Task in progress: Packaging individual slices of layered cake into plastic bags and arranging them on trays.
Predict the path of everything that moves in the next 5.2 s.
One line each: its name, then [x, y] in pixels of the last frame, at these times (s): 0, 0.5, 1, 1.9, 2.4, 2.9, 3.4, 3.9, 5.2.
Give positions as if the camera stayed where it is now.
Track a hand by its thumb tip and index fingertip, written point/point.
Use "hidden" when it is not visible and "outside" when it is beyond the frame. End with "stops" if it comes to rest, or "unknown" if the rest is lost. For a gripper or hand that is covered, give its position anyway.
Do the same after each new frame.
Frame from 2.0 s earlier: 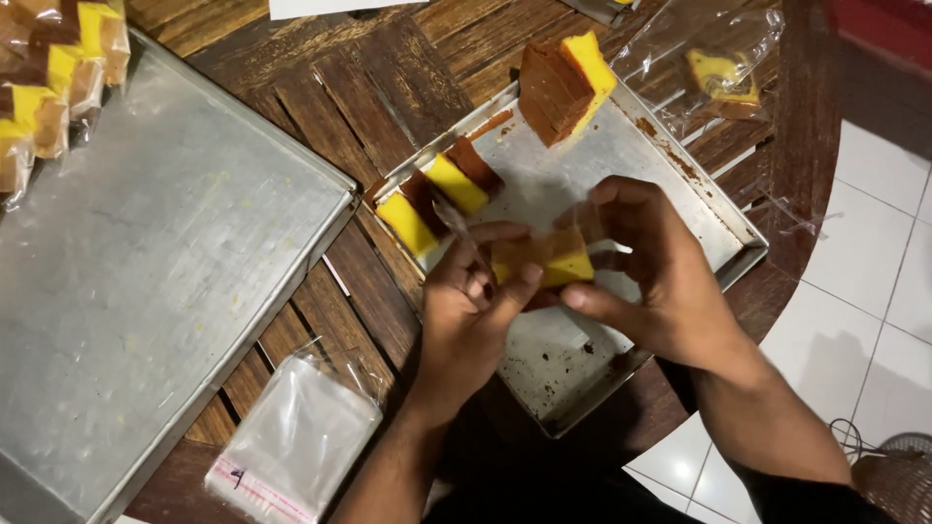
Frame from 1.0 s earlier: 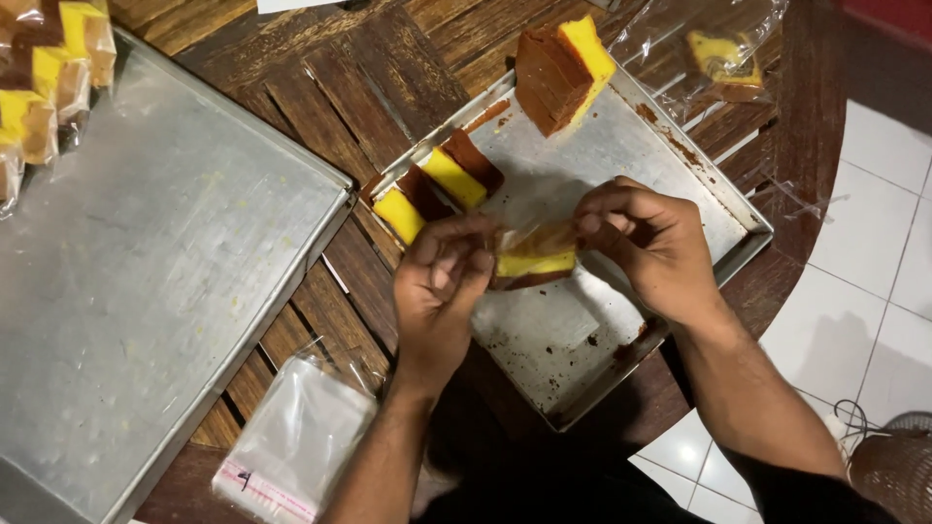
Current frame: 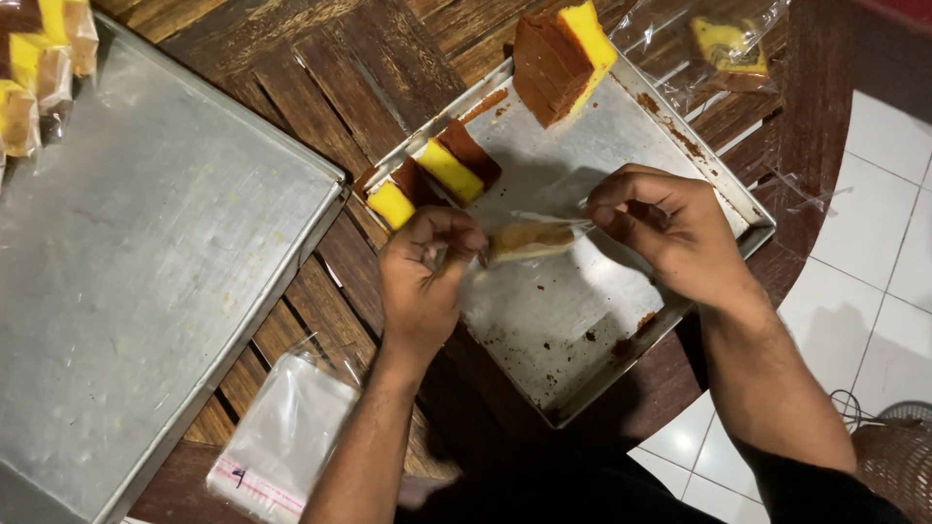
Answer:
layered cake slice in clear bag: [530, 240] [532, 206] [523, 260] [522, 265] stops
left hand: [472, 228]/[473, 235] [478, 231]/[481, 236] [492, 310]/[485, 318] [493, 310]/[484, 323] [487, 310]/[481, 317] [490, 313]/[480, 322] [484, 309]/[477, 320] [481, 313]/[475, 321] [548, 358]/[538, 305]
right hand: [599, 218]/[589, 214] [606, 209]/[604, 212] [572, 287]/[562, 289] [573, 295]/[565, 296] [568, 289]/[570, 292] [575, 293]/[574, 298] [578, 283]/[580, 295] [574, 281]/[582, 293] [571, 351]/[553, 321]

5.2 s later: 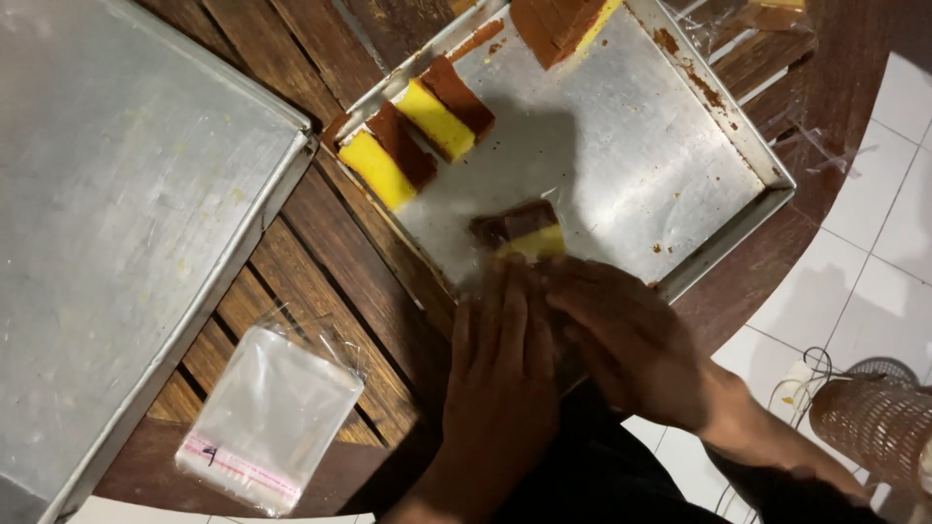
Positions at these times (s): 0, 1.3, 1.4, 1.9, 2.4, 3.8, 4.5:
layered cake slice in clear bag: [521, 237] [520, 241] [520, 242] [523, 247] [517, 253] [407, 513] [343, 368]
left hand: [544, 337]/[534, 277] [563, 341]/[520, 256] [567, 339]/[519, 254] [545, 321]/[472, 232] [516, 345]/[434, 252] outside/[387, 505] [329, 411]/[303, 354]
right hand: [570, 329]/[551, 296] [566, 322]/[566, 218] [567, 320]/[567, 214] [573, 274]/[549, 192] [535, 279]/[487, 198] [463, 473]/[439, 422] [471, 404]/[424, 247]

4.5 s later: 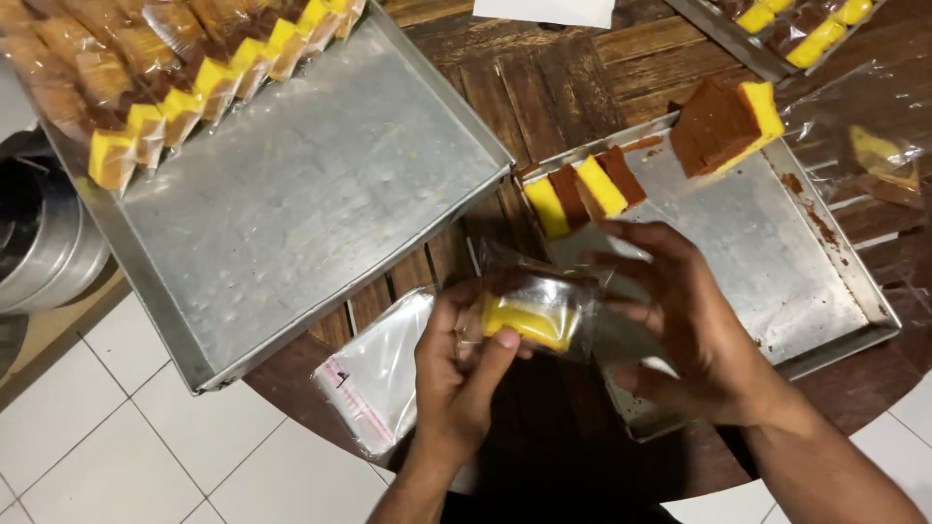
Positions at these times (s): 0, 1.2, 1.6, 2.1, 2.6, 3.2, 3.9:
layered cake slice in clear bag: [530, 310] [576, 337] [559, 333] [483, 296] [377, 60] [369, 35] [345, 30]
left hand: [515, 333]/[499, 295] [523, 365]/[518, 355] [502, 356]/[496, 346] [411, 326]/[411, 317] [282, 307]/[269, 296] [311, 301]/[298, 318] [303, 294]/[293, 313]
right hand: [611, 373]/[622, 241] [614, 352]/[621, 281] [593, 348]/[602, 277] [526, 301]/[517, 242] [381, 37]/[387, 20] [374, 4]/outside [348, 38]/outside

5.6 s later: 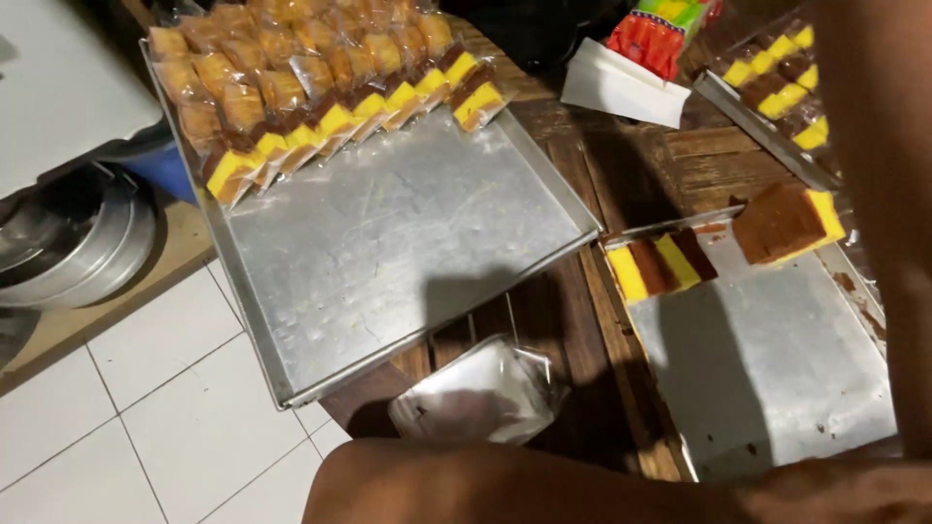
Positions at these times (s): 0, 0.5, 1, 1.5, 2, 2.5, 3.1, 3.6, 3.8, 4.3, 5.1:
pack of clear plastic bags: [475, 399] [475, 399] [475, 399] [497, 400] [538, 423] [587, 437] [610, 444] [614, 443] [617, 437] [642, 475] [625, 470]
single clear plastic bag: hidden hidden hidden hidden hidden hidden hidden hidden hidden [668, 423] [663, 403]

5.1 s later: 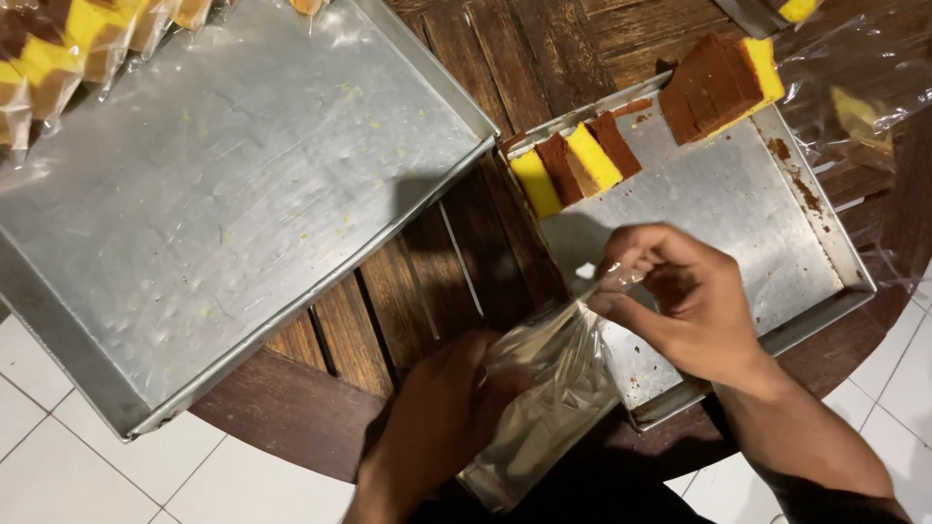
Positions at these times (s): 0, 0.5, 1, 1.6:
pack of clear plastic bags: [536, 408] [481, 366] [476, 358] [472, 365]
single clear plastic bag: [565, 338] [626, 247] [585, 292] [614, 265]
left hand: [521, 377]/[504, 353] [457, 354]/[447, 327] [471, 341]/[475, 339] [410, 345]/[416, 340]
right hand: [595, 300]/[605, 274] [705, 226]/[705, 211] [642, 255]/[640, 243] [674, 222]/[680, 215]

